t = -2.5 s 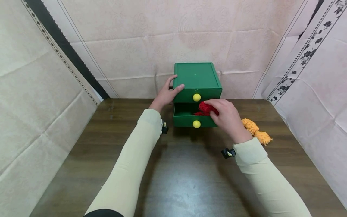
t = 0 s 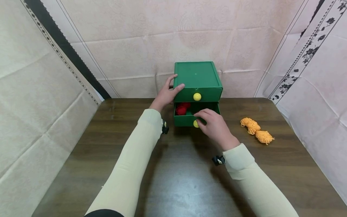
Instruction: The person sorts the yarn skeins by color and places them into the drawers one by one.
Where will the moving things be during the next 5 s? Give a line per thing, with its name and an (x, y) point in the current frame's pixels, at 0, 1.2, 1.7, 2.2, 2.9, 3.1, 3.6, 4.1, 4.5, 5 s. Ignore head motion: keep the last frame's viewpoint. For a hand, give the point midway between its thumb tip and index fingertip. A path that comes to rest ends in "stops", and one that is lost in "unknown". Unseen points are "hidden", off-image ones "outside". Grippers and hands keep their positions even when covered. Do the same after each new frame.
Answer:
green drawer with yellow knob: (196, 119) (197, 118) (197, 113) (196, 109) stops
right hand: (194, 119) (194, 125) (194, 119) (194, 114) (193, 110) (194, 110) (194, 110) (197, 112) (196, 115) (195, 118)

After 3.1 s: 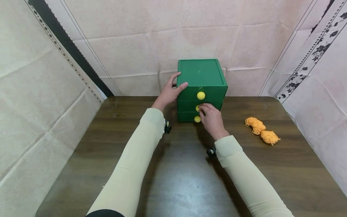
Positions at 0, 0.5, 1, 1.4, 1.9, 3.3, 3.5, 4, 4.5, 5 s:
right hand: (197, 109) (198, 109) (200, 111) (200, 114) (198, 117) (194, 120) (194, 120) (194, 122) (194, 125) (195, 128)

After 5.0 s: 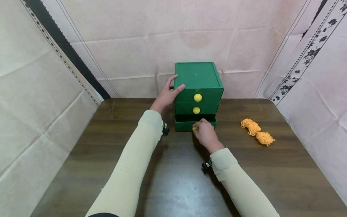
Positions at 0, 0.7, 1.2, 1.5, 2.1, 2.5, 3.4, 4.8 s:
right hand: (192, 129) (192, 131) (191, 132) (192, 132) (192, 136) (192, 136) (202, 126) (219, 120)

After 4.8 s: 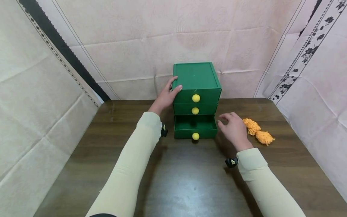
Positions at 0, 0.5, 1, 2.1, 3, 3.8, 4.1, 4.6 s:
orange yarn skein: (252, 125) (252, 125) (252, 125) (247, 122) (247, 123) (242, 121) (239, 120) (236, 119)
right hand: (218, 120) (226, 118) (231, 119) (243, 120) (247, 124) (242, 122) (239, 121) (235, 119)

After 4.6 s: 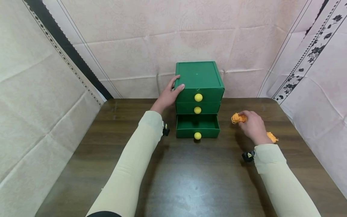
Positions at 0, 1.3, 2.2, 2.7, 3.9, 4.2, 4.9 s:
orange yarn skein: (239, 119) (227, 117) (219, 117) (216, 117) (209, 120) (207, 126) (207, 126)
right hand: (238, 119) (226, 118) (218, 118) (216, 118) (208, 121) (209, 121) (218, 120)

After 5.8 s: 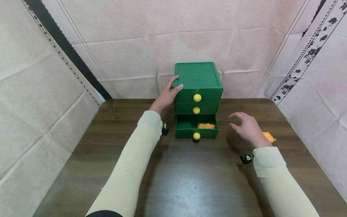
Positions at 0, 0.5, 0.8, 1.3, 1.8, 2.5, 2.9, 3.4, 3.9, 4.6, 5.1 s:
orange yarn skein: (268, 137) (268, 137) (268, 137) (268, 137) (268, 137) (268, 137) (268, 137) (264, 135) (263, 136) (257, 133) (249, 132)
right hand: (230, 121) (235, 122) (238, 122) (243, 123) (247, 125) (252, 128) (254, 131) (257, 135) (257, 136) (251, 133) (243, 131)

